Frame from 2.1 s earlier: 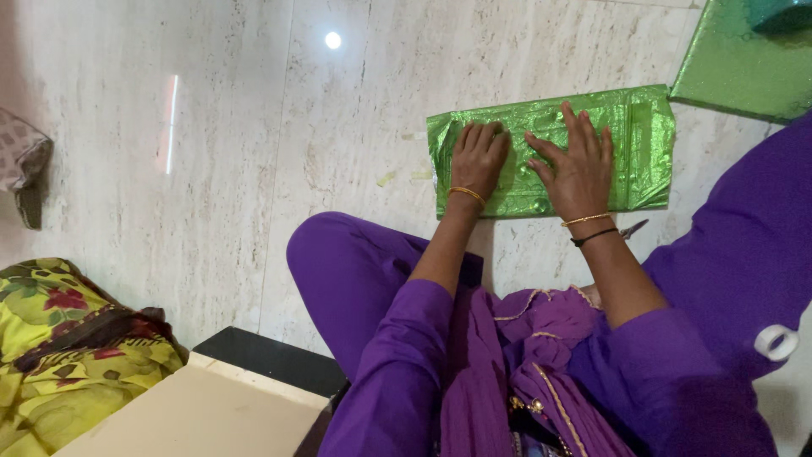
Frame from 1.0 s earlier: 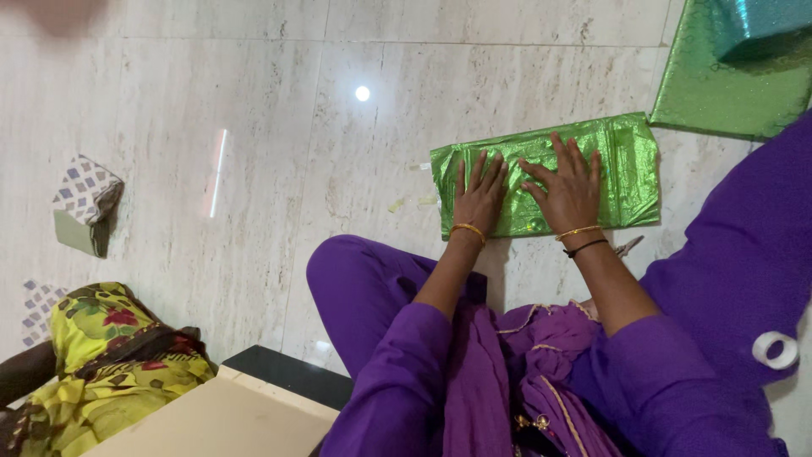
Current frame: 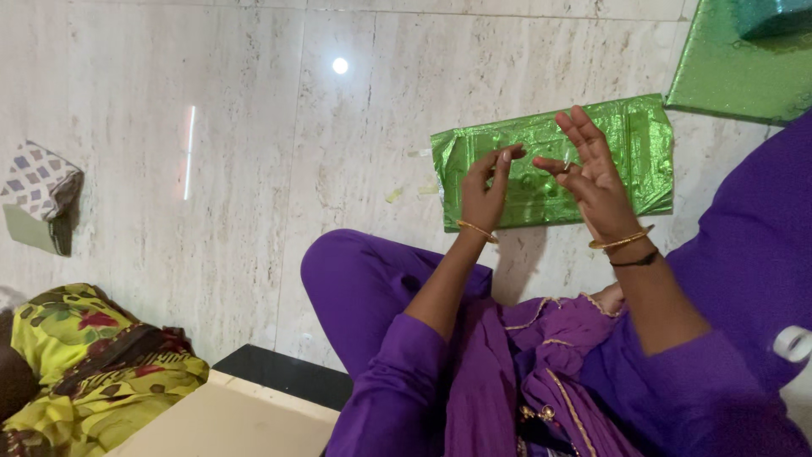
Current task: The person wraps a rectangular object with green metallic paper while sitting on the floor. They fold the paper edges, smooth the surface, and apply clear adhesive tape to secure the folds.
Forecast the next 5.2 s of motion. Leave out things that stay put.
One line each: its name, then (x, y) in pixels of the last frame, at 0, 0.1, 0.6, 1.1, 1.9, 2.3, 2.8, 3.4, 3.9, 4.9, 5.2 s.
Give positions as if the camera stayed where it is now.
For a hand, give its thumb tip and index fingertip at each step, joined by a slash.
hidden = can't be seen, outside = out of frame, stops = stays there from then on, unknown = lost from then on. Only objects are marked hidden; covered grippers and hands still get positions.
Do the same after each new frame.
strip of clear tape: hidden hidden (527, 178) (540, 166) (543, 166) (537, 149) (513, 125) (512, 108) (520, 95) (553, 111) (548, 114)
left hand: (509, 156)/(519, 147) (520, 162)/(532, 152) (514, 175)/(514, 176) (517, 175)/(516, 177) (501, 167)/(500, 169) (506, 171)/(509, 167) (539, 182)/(515, 160) (532, 177)/(533, 164) (534, 166)/(508, 125) (535, 137)/(516, 117) (532, 135)/(515, 117)
right hand: (562, 180)/(574, 112) (560, 182)/(571, 112) (546, 185)/(555, 122) (590, 141)/(615, 95) (577, 153)/(574, 145) (551, 125)/(554, 121) (514, 107)/(518, 101) (508, 106)/(516, 97) (518, 96)/(521, 87) (557, 104)/(555, 90) (553, 101)/(552, 80)

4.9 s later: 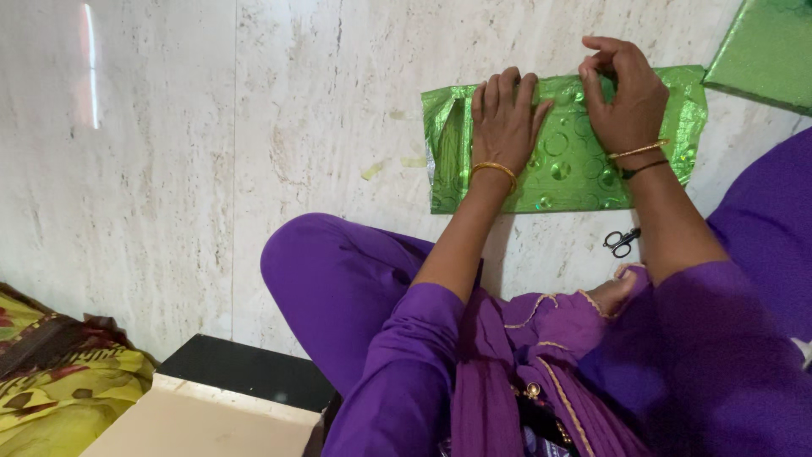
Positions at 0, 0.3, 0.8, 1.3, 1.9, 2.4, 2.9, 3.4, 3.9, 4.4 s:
green metallic wrapped package: (562, 143) (559, 144) (559, 142) (560, 142) (561, 142) (560, 141) (559, 141) (557, 141) (565, 166) (600, 172)
strip of clear tape: (582, 76) (578, 80) (559, 60) (559, 56) (559, 52) (559, 46) hidden hidden hidden hidden
left hand: (550, 104)/(530, 77) (547, 102)/(530, 77) (545, 106)/(537, 82) (541, 118)/(557, 100) (539, 122)/(553, 108) (541, 127)/(557, 111) (565, 136)/(552, 120) (569, 131)/(557, 117) (566, 162)/(571, 140) (558, 213)/(582, 177)
right hand: (589, 67)/(589, 49) (586, 63)/(591, 36) (570, 66)/(563, 45) (565, 72)/(565, 46) (565, 71)/(566, 45) (566, 65)/(569, 39) (565, 43)/(585, 11) (575, 65)/(585, 67) (592, 112)/(607, 97) (622, 134)/(639, 115)

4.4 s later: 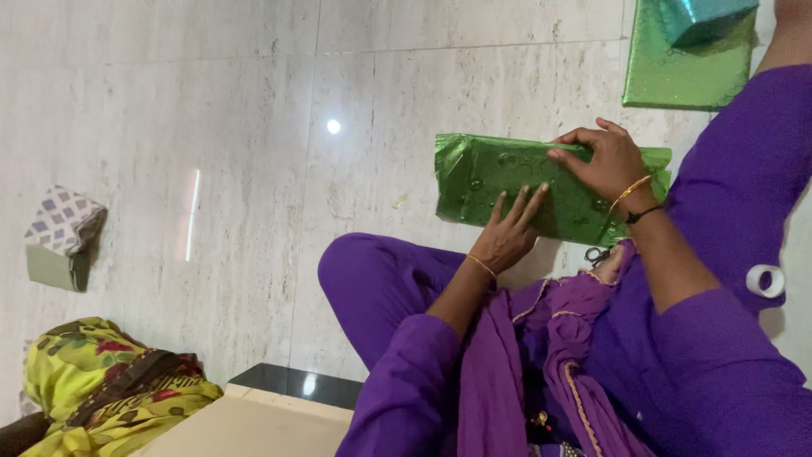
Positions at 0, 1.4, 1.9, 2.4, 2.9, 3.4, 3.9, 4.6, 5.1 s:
green metallic wrapped package: (549, 189) (546, 209) (549, 211) (543, 201) (527, 148) (509, 143) (530, 139) stops
left hand: (534, 231)/(544, 201) (524, 212)/(522, 200) (525, 210)/(520, 202) (521, 204)/(516, 189) (485, 133)/(480, 130) (471, 171)/(470, 170) (487, 169)/(477, 150) (507, 180)/(489, 147) (505, 174)/(495, 142)
right hand: (549, 156)/(560, 146) (535, 198)/(544, 193) (545, 213)/(544, 201) (542, 218)/(540, 166) (617, 164)/(649, 127) (547, 187)/(556, 148) (540, 198)/(541, 164) (512, 174)/(511, 142) (524, 176)/(511, 148)

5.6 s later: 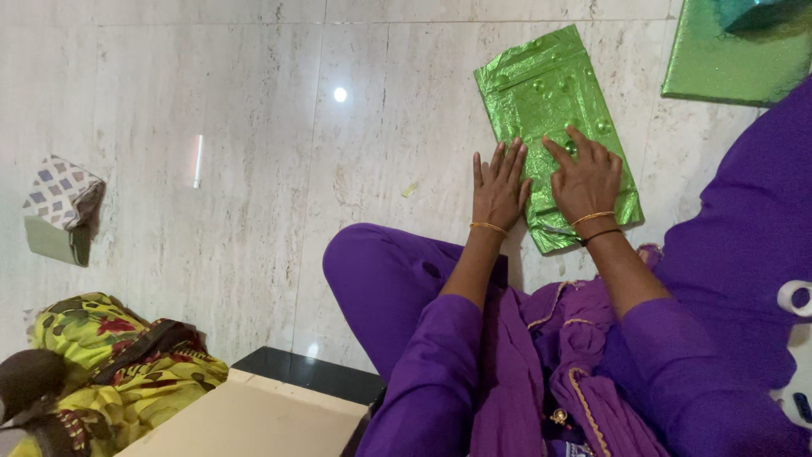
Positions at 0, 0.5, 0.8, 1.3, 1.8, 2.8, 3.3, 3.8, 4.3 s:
green metallic wrapped package: (557, 138) (558, 143) (555, 140) (555, 139) (553, 134) (555, 126) (553, 124) stops
left hand: (529, 179)/(523, 145) (529, 182)/(522, 147) (528, 181)/(522, 146) (533, 184)/(521, 145) (534, 181)/(521, 142) (528, 228)/(532, 219) (524, 204)/(519, 200) (517, 192)/(516, 192) (507, 207)/(508, 188)
right hand: (560, 173)/(545, 140) (542, 183)/(530, 147) (569, 148)/(557, 124) (535, 182)/(557, 136) (604, 184)/(639, 148) (625, 227)/(612, 210) (597, 211)/(597, 197) (599, 195)/(604, 189) (603, 187)/(605, 182)

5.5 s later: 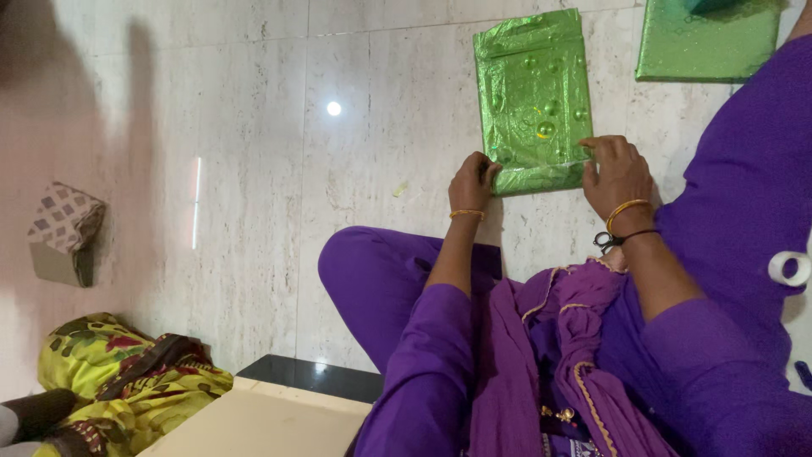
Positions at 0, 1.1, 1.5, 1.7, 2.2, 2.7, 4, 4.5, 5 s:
left hand: (499, 164)/(487, 165) (540, 218)/(535, 178) (539, 217)/(535, 176) (538, 216)/(536, 176) (536, 216)/(535, 177) (537, 217)/(534, 177) (543, 212)/(534, 175) (535, 203)/(531, 167) (544, 214)/(534, 172)
right hand: (585, 164)/(585, 143) (539, 164)/(545, 148) (543, 162)/(549, 156) (541, 157)/(546, 150) (541, 171)/(535, 151) (529, 163)/(544, 132) (567, 177)/(540, 149) (549, 198)/(539, 163) (539, 186)/(563, 142)

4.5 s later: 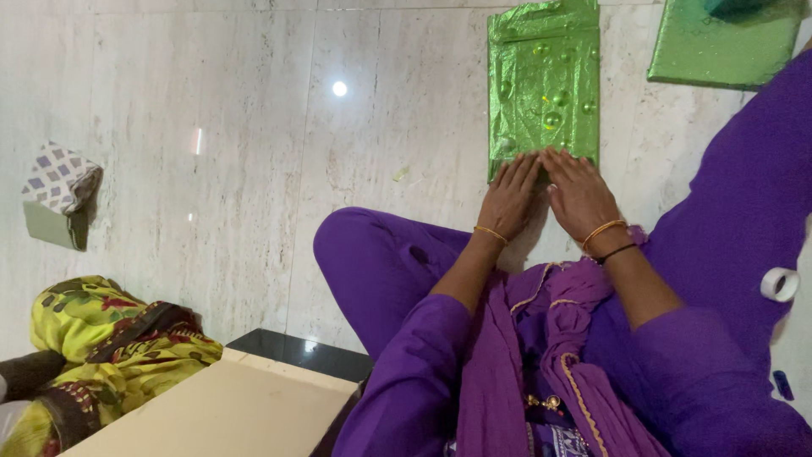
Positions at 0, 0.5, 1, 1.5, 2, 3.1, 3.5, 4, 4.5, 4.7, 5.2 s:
green metallic wrapped package: (544, 91) (544, 99) (545, 92) (542, 91) (548, 94) (543, 96) (548, 91) (541, 96) (539, 95) (545, 93) (548, 115)
left hand: (536, 193)/(536, 157) (543, 205)/(538, 162) (507, 169)/(489, 138) (502, 166)/(490, 137) (507, 160)/(497, 138) (500, 154)/(489, 136) (520, 176)/(514, 140) (532, 174)/(528, 138) unknown
right hand: (550, 188)/(544, 153) (542, 176)/(569, 135) (515, 152)/(515, 127) (501, 141)/(510, 132) (516, 119)/(522, 106) (548, 145)/(532, 126) (525, 199)/(522, 158) (533, 217)/(537, 173) (552, 162)/(576, 121) (552, 167)/(580, 125) (547, 166)/(560, 125)

